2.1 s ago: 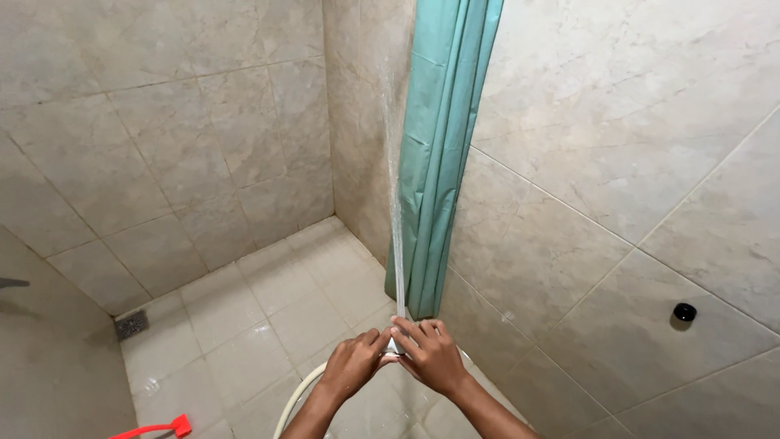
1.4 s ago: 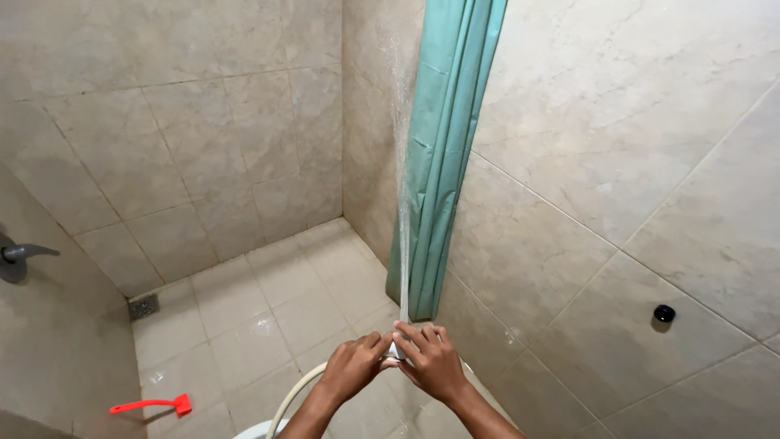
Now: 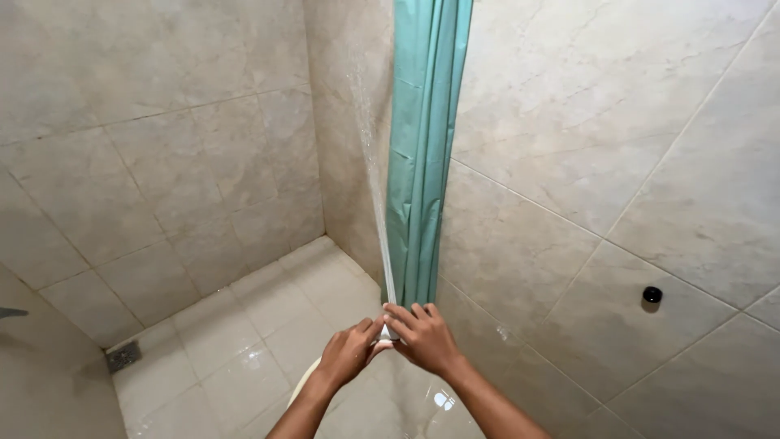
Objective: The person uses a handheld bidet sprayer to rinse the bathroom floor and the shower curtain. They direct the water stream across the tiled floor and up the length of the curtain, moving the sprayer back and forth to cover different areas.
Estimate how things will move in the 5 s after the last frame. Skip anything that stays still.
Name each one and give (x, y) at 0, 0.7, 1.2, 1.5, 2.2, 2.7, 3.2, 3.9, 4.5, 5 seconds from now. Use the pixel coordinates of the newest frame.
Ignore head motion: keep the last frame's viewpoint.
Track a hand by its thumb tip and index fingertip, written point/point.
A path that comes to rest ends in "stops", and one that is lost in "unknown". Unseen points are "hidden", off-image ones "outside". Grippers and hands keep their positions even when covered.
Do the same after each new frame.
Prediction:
white handheld bidet sprayer with hose: (386, 333) (372, 323) (368, 324) (370, 330) (391, 343) (388, 348) (383, 347) (375, 346) (381, 349) (391, 353)
left hand: (390, 345)/(386, 316) (377, 334)/(373, 308) (374, 335)/(367, 310) (375, 341)/(369, 315) (397, 358)/(390, 325) (395, 363)/(390, 329) (388, 362)/(384, 330) (380, 359)/(378, 326) (386, 363)/(383, 330) (395, 368)/(392, 336)
right hand: (391, 341)/(389, 318) (381, 332)/(375, 309) (373, 332)/(371, 309) (376, 339)/(372, 316) (401, 353)/(395, 328) (398, 356)/(390, 331) (392, 355)/(384, 332) (387, 354)/(378, 331) (392, 356)/(384, 333) (403, 360)/(395, 338)

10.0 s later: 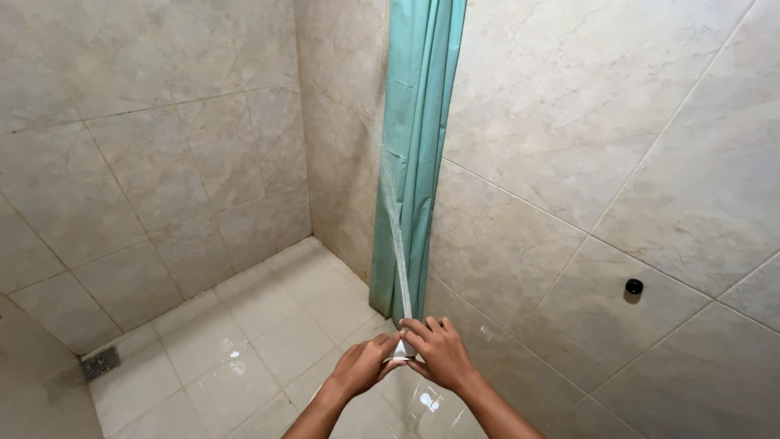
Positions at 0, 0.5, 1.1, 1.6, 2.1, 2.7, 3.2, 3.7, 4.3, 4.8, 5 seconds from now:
white handheld bidet sprayer with hose: (401, 350) (402, 349) (399, 350) (397, 354) (394, 361) (388, 355) (375, 335) stops
left hand: (401, 362)/(401, 334) (404, 361)/(403, 329) (402, 361)/(401, 330) (400, 367)/(400, 344) (397, 375)/(395, 357) (391, 370)/(388, 350) (378, 347)/(377, 321) (375, 347)/(369, 326) stops
right hand: (406, 361)/(406, 335) (411, 360)/(407, 334) (407, 361)/(403, 336) (403, 368)/(399, 339) (396, 377)/(396, 346) (394, 370)/(390, 342) (379, 345)/(380, 319) (377, 346)/(376, 316) (374, 346)/(372, 316) (373, 349)/(371, 322) (376, 350)/(373, 324)

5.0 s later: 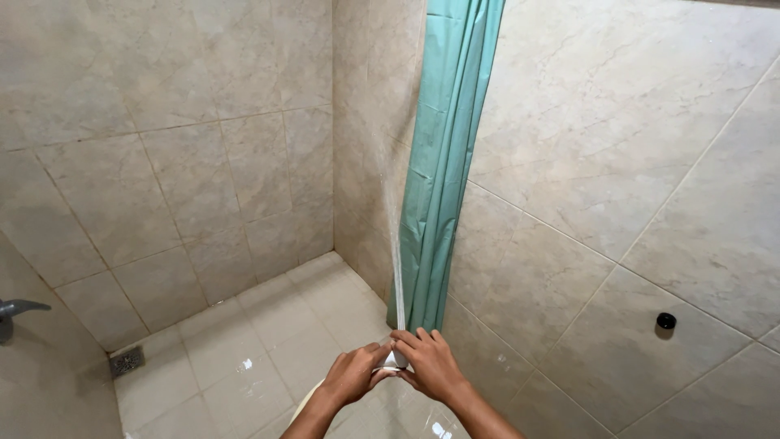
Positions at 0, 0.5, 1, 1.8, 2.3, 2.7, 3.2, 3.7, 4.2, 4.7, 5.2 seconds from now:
white handheld bidet sprayer with hose: (392, 361) (395, 362) (397, 354) (389, 349) (393, 358) (395, 365) (400, 373) (400, 377) (389, 375) (392, 366) (413, 359)
left hand: (393, 373)/(392, 346) (398, 375)/(390, 354) (397, 367)/(393, 347) (390, 362)/(387, 341) (396, 371)/(393, 350) (398, 380)/(391, 357) (403, 390)/(396, 363) (401, 394)/(393, 370) (389, 391)/(384, 364) (392, 382)/(387, 357) (415, 375)/(406, 353)
right hand: (397, 373)/(395, 345) (397, 375)/(395, 346) (401, 368)/(400, 341) (398, 361)/(391, 334) (403, 371)/(395, 343) (405, 376)/(397, 349) (412, 386)/(405, 357) (409, 388)/(407, 365) (394, 387)/(394, 363) (398, 379)/(397, 353) (421, 370)/(417, 343)

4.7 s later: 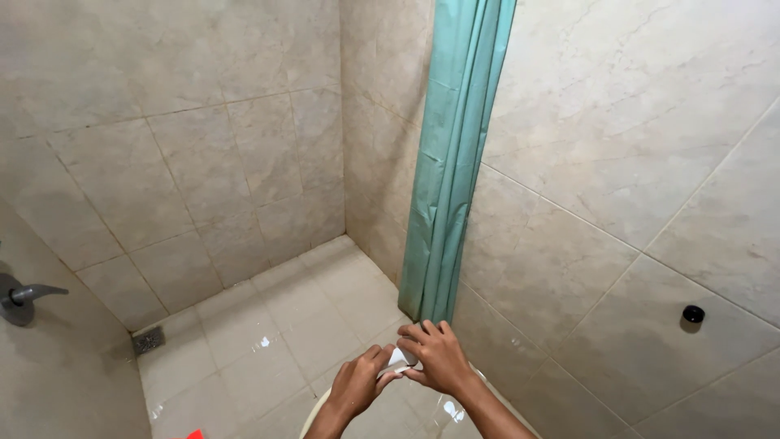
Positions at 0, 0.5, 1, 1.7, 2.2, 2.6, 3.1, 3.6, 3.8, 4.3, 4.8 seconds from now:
white handheld bidet sprayer with hose: (399, 360) (420, 352) (435, 351) (442, 347) (442, 351) (439, 351) (430, 350) (400, 333) (387, 325) (357, 315) (328, 313)
left hand: (398, 376)/(393, 349) (422, 368)/(412, 346) (439, 368)/(429, 345) (442, 359)/(436, 342) (448, 369)/(439, 347) (444, 369)/(437, 340) (435, 368)/(426, 342) (403, 345)/(396, 324) (390, 336)/(382, 319) (359, 327)/(355, 309) (334, 328)/(325, 306)
right hand: (404, 373)/(403, 347) (428, 363)/(424, 337) (446, 363)/(440, 337) (447, 360)/(445, 335) (452, 364)/(446, 338) (450, 364)/(443, 339) (441, 363)/(435, 337) (406, 344)/(403, 322) (392, 335)/(389, 313) (362, 324)/(359, 304) (339, 322)/(330, 299)

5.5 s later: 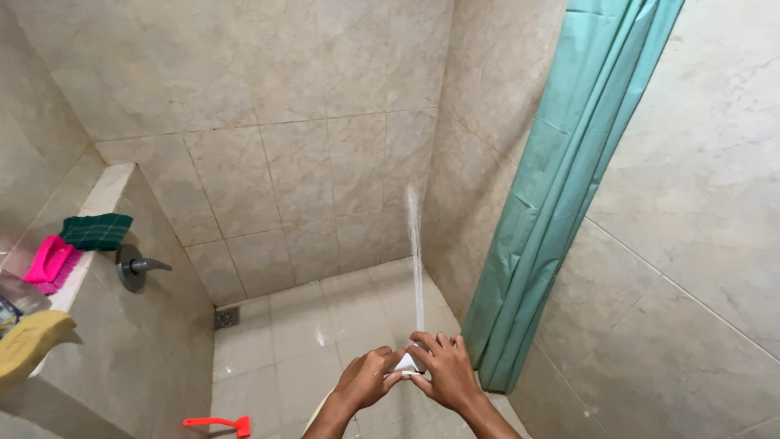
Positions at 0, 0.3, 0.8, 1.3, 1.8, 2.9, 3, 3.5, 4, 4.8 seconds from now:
white handheld bidet sprayer with hose: (407, 363) (409, 365) (390, 346) (379, 360) (362, 368) (309, 358) (315, 357) (352, 359) (356, 361) (343, 359)
left hand: (404, 377)/(403, 355) (410, 383)/(408, 355) (390, 372)/(384, 340) (360, 383)/(354, 354) (376, 378)/(350, 350) (308, 366)/(301, 335) (313, 367)/(307, 335) (350, 371)/(351, 339) (352, 373)/(355, 344) (339, 370)/(343, 345)
right hand: (410, 377)/(410, 350) (416, 382)/(412, 351) (411, 358)/(393, 355) (374, 372)/(370, 362) (361, 387)/(357, 377) (306, 382)/(299, 370) (317, 382)/(310, 369) (353, 382)/(348, 377) (352, 385)/(351, 381) (343, 381)/(345, 380)

